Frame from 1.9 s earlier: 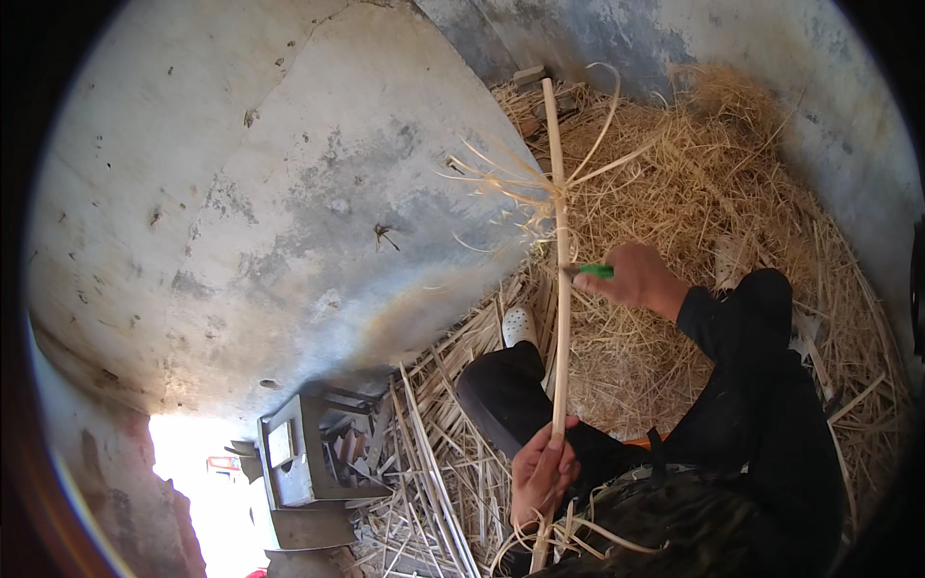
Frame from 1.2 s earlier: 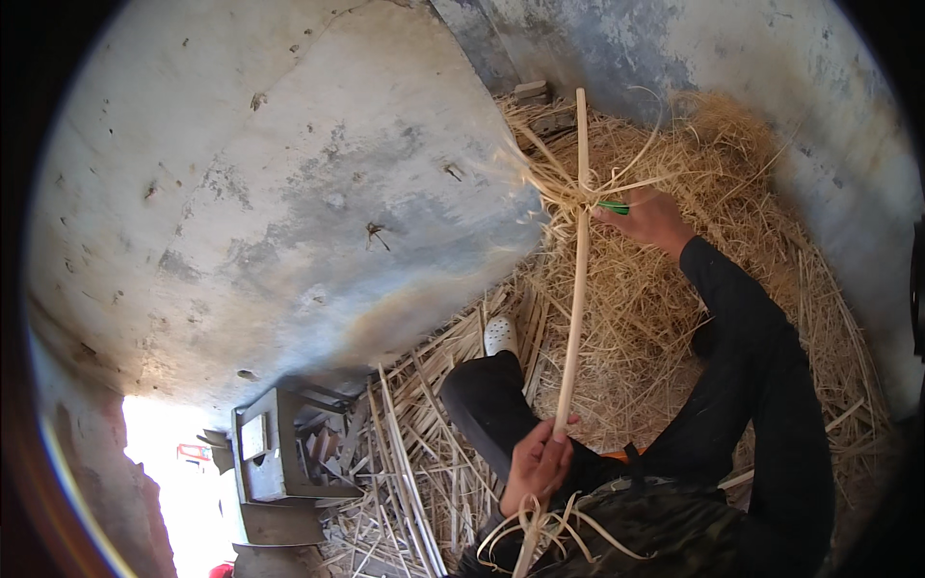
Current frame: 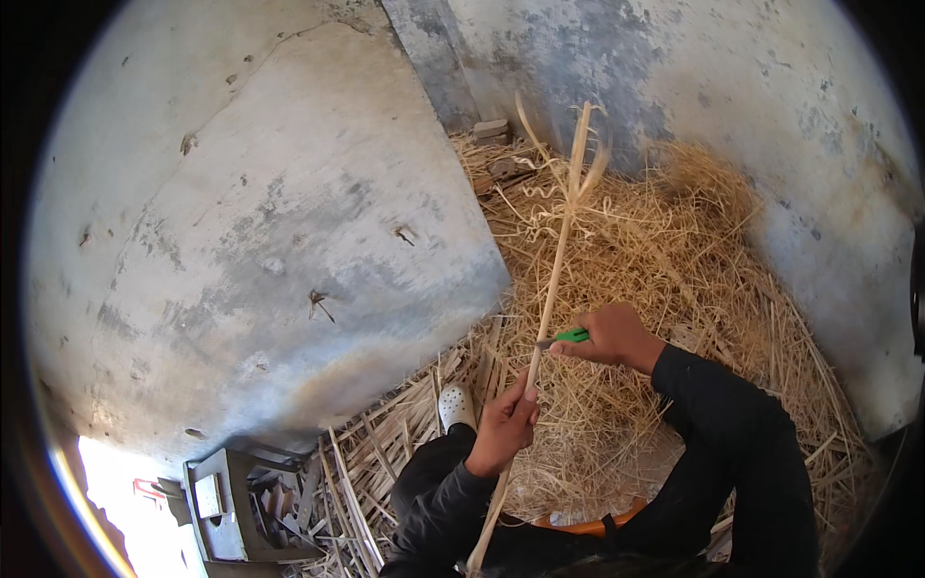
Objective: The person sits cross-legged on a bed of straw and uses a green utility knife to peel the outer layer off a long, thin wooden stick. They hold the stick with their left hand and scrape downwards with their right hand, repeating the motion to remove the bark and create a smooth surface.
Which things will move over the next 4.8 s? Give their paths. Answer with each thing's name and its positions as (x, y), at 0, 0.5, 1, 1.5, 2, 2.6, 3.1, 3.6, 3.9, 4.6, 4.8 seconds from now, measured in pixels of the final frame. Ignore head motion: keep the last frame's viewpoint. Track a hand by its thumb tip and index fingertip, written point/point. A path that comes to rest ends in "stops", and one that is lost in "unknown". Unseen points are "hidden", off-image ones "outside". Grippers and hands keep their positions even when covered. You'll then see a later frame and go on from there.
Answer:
long wooden stick with curled shavings: (542, 335) (552, 326) (583, 336) (591, 346) (599, 355) (583, 375) (588, 382) (582, 366) (574, 372) (567, 351) (562, 319)
green utility knife: (571, 337) (574, 327) (631, 260) (654, 257) (662, 256) (560, 391) (570, 422) (570, 418) (566, 420) (563, 395) (554, 347)
left hand: (531, 392)/(531, 368) (543, 393)/(544, 367) (559, 415)/(561, 388) (567, 426)/(567, 399) (570, 434)/(573, 407) (563, 402)/(574, 424) (563, 395)/(584, 411) (554, 398)/(579, 408) (550, 398)/(576, 407) (551, 371)/(574, 378) (551, 326)/(573, 345)
right hand: (558, 352)/(596, 343) (558, 334)/(602, 325) (610, 273)/(645, 285) (629, 270)/(650, 285) (644, 259)/(674, 278) (574, 394)/(576, 407) (598, 429)/(602, 401) unknown

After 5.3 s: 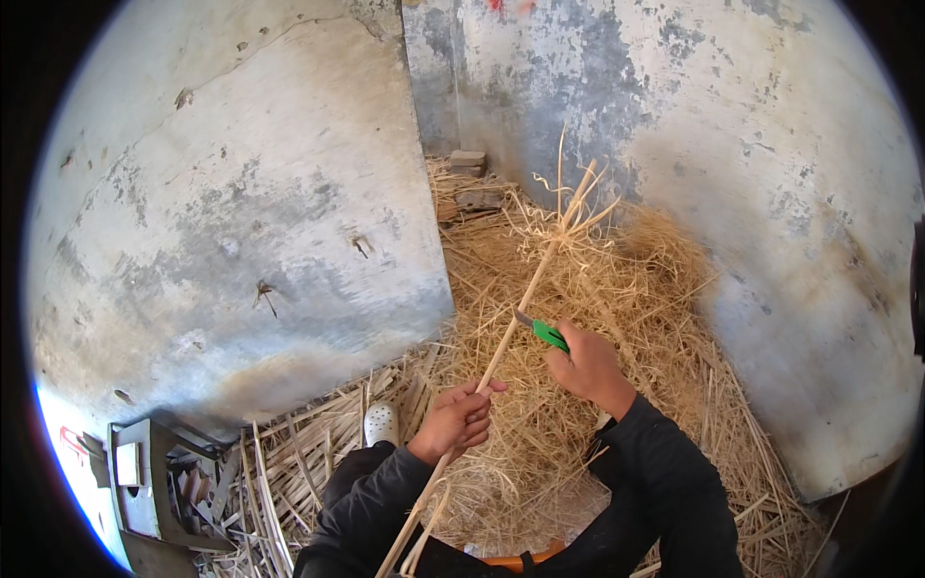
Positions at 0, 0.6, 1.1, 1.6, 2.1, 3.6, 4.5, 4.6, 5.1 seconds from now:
long wooden stick with curled shavings: (497, 357) (511, 350) (507, 364) (512, 393) (520, 402) (488, 380) (524, 414) (515, 407) (498, 415)
green utility knife: (549, 334) (543, 341) (531, 361) (550, 346) (576, 307) (514, 371) (576, 311) (571, 309) (531, 371)
left hand: (486, 389)/(503, 389) (489, 413)/(507, 404) (487, 440)/(498, 429) (487, 502)/(499, 486) (489, 511)/(502, 496) (478, 444)/(482, 441) (493, 529)/(505, 522) (488, 516)/(498, 508) (476, 512)/(493, 509)
right hand: (543, 352)/(559, 345) (522, 348)/(557, 354) (512, 374)/(556, 368) (535, 361)/(572, 362) (555, 314)/(586, 327) (498, 383)/(538, 370) (554, 316)/(576, 322) (550, 319)/(567, 319) (510, 392)/(539, 383)

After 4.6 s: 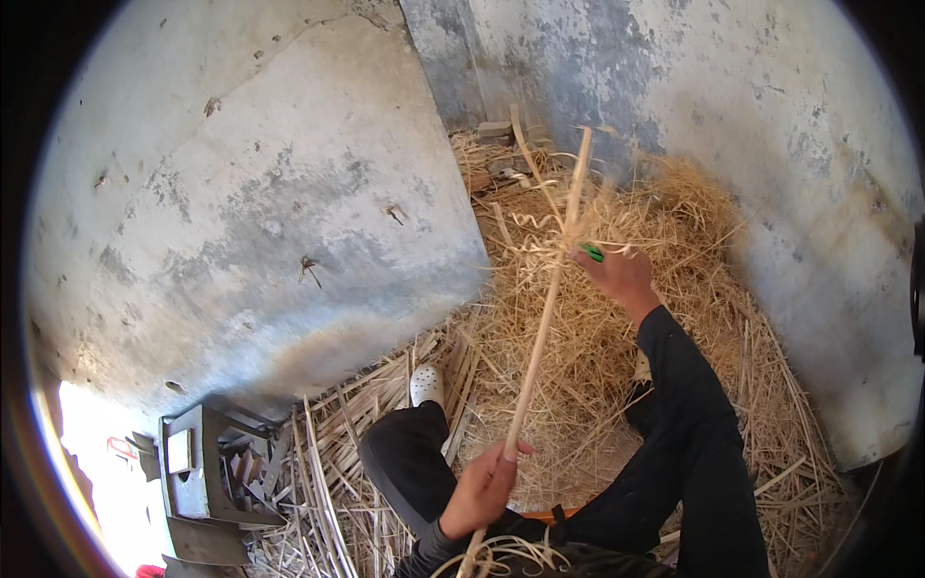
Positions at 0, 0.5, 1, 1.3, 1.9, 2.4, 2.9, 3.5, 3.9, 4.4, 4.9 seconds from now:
long wooden stick with curled shavings: (539, 344) (523, 352) (514, 346) (536, 349) (513, 346) (532, 351) (546, 357) (510, 346) (507, 349) (507, 348) (527, 354)
green utility knife: (593, 253) (556, 313) (529, 368) (584, 279) (529, 368) (571, 291) (598, 258) (524, 392) (524, 385) (536, 343) (565, 296)
left hand: (516, 453)/(526, 447) (503, 448)/(521, 447) (497, 454)/(511, 446) (508, 466)/(526, 461) (488, 446)/(513, 446) (501, 459)/(527, 458) (511, 471)/(534, 469) (489, 454)/(513, 449) (487, 455)/(511, 450) (489, 457)/(512, 451) (496, 470)/(520, 463)
right hand: (571, 262)/(591, 265) (535, 331)/(566, 326) (516, 379)/(558, 363) (558, 300)/(584, 307) (517, 378)/(556, 354) (550, 312)/(593, 310) (578, 263)/(620, 278) (512, 401)/(556, 376) (510, 400)/(556, 377) (524, 360)/(571, 338) (542, 319)/(582, 309)

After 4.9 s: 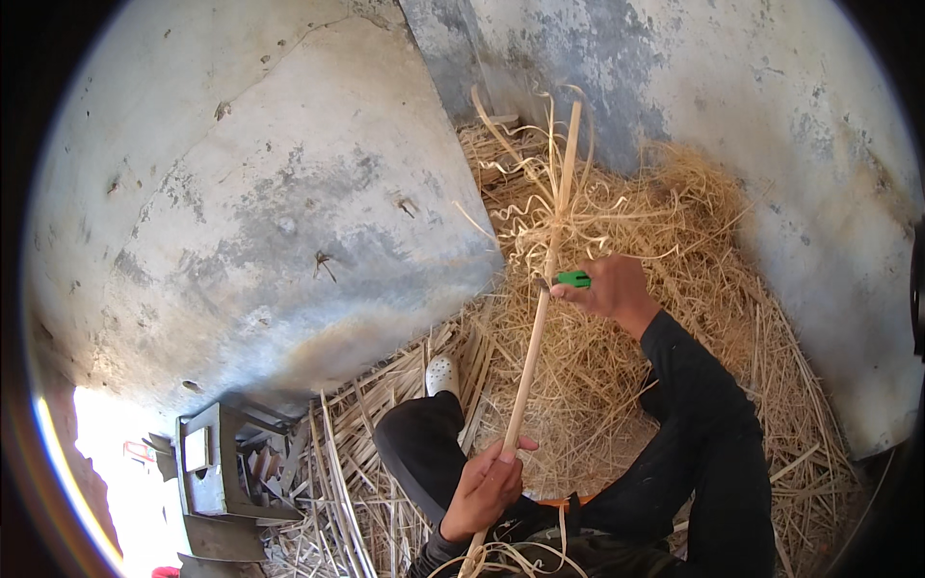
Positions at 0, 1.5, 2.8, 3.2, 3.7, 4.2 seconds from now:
long wooden stick with curled shavings: (536, 335) (517, 338) (529, 342) (540, 348) (516, 342) (515, 341)
green utility knife: (572, 279) (551, 320) (575, 274) (594, 257) (545, 340) (535, 363)
left hand: (508, 450)/(531, 444) (499, 447)/(512, 428) (506, 457)/(515, 436) (513, 463)/(523, 445) (487, 442)/(519, 436) (490, 444)/(519, 439)
right hand: (551, 302)/(590, 293) (528, 349)/(573, 338) (544, 315)/(583, 315) (570, 269)/(601, 278) (525, 365)/(564, 349) (524, 367)/(569, 352)

